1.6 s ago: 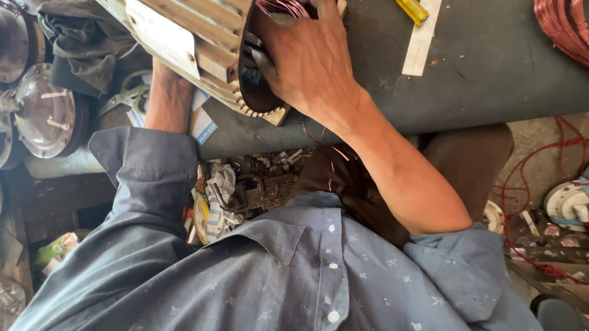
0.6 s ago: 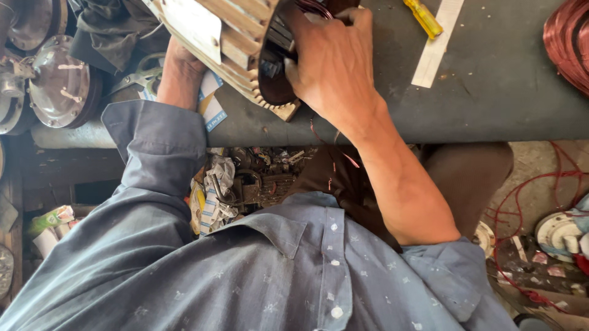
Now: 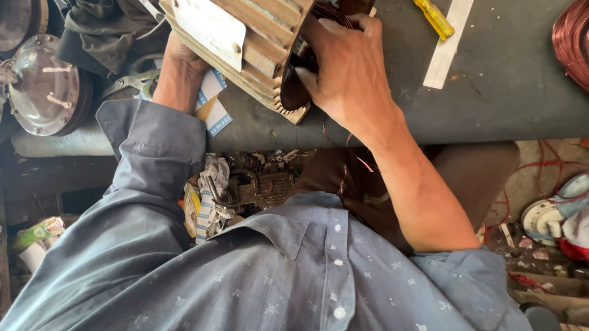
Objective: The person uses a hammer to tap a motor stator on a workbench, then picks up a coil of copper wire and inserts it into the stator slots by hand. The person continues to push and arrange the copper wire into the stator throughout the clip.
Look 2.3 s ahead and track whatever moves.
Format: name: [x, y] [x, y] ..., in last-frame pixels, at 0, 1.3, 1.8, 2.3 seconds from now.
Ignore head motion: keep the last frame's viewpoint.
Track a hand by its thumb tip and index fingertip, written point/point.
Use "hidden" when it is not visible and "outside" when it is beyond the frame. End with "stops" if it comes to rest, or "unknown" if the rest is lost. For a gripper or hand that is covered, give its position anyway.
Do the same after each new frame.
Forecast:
copper wire coil: [331, 14] hidden [340, 22] hidden
left hand: [203, 10]/[218, 2] [177, 42]/outside [170, 37]/[194, 4] [169, 32]/[195, 3]
right hand: [303, 70]/[299, 27] [291, 55]/[302, 39] [295, 49]/[300, 39] [290, 50]/[300, 38]

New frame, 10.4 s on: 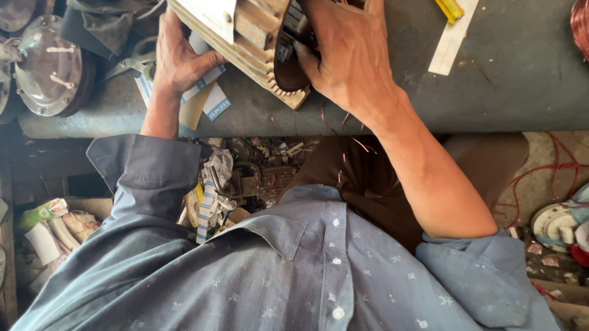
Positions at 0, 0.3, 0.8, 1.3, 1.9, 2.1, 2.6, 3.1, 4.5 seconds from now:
copper wire coil: [339, 4] [338, 3] [337, 3] outside outside outside outside outside outside
left hand: [232, 59]/[188, 3] [231, 57]/[190, 2] [225, 58]/[198, 3] [222, 52]/outside [202, 56]/[189, 24] [190, 55]/[178, 15] [188, 64]/[174, 20] [181, 74]/[172, 19] [172, 45]/[167, 20]
right hand: [307, 47]/[304, 5] [307, 49]/[302, 16] [305, 54]/[299, 5] [303, 43]/[283, 29] [295, 48]/[277, 24] [295, 43]/[277, 23] [294, 40]/[273, 21] [294, 40]/[268, 19] [294, 39]/[293, 3]

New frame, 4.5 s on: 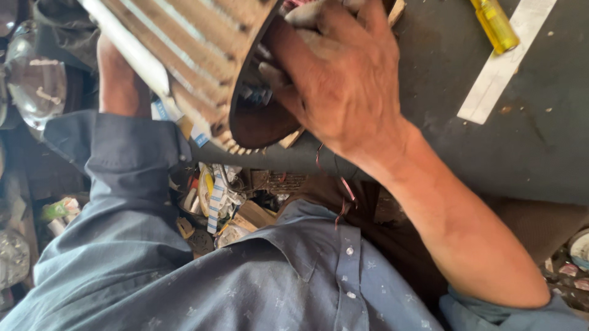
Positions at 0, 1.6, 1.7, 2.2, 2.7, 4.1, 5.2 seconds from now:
copper wire coil: [293, 6] hidden hidden outside outside [318, 82] [323, 19]
left hand: [169, 42]/[162, 14] [208, 32]/[202, 4] [209, 31]/[203, 3] outside outside outside outside
right hand: [281, 76]/[274, 37] [279, 54]/[272, 14] [283, 56]/[269, 12] [297, 64]/[280, 2] [294, 66]/[290, 21] [302, 88]/[296, 39] [301, 91]/[279, 45]

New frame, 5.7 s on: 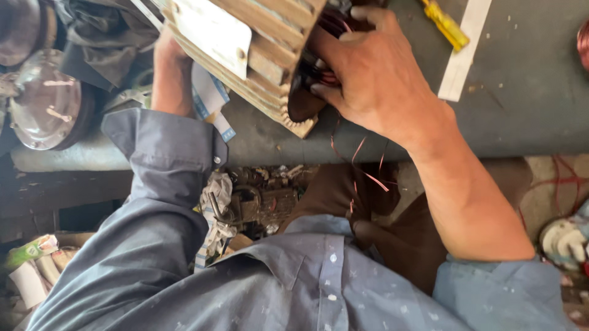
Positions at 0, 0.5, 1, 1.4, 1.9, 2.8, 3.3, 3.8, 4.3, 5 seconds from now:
copper wire coil: [331, 28] [336, 25] [338, 24] [342, 25] [340, 24] [335, 25] [332, 24] [321, 27] [317, 26] [301, 18]
left hand: [208, 10]/outside [199, 15]/[205, 7] [193, 18]/[200, 10] [196, 16]/[204, 9] [202, 15]/[210, 7] [199, 11]/[209, 4] [187, 13]/[198, 7] [177, 11]/[189, 7] [190, 31]/[204, 29] [195, 44]/[209, 30]
right hand: [319, 84]/[314, 41] [317, 77]/[315, 27] [313, 78]/[312, 31] [318, 79]/[315, 28] [319, 78]/[318, 34] [312, 78]/[311, 47] [312, 59]/[303, 36] [307, 83]/[291, 64] [302, 85]/[291, 67] [294, 93]/[307, 85]

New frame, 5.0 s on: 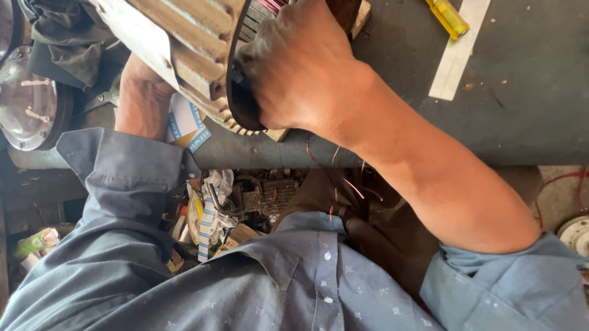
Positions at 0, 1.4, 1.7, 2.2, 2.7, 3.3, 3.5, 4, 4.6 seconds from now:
copper wire coil: [271, 6] [279, 5] [284, 6] [298, 3] [302, 15] [303, 19] [302, 18] [304, 20] [310, 73]
left hand: [170, 37]/[186, 19] [169, 23]/[184, 7] [165, 22]/[179, 6] [167, 22]/[183, 7] [180, 32]/[195, 16] [178, 30]/[193, 16] [179, 25]/[194, 12] [178, 21]/[194, 8] [179, 17]/[197, 5]
right hand: [269, 92]/[283, 83] [269, 84]/[290, 86] [272, 67]/[292, 73] [269, 75]/[268, 61] [287, 98]/[282, 76] [293, 104]/[275, 82] [303, 111]/[276, 88] [298, 104]/[281, 80] [317, 97]/[288, 87]

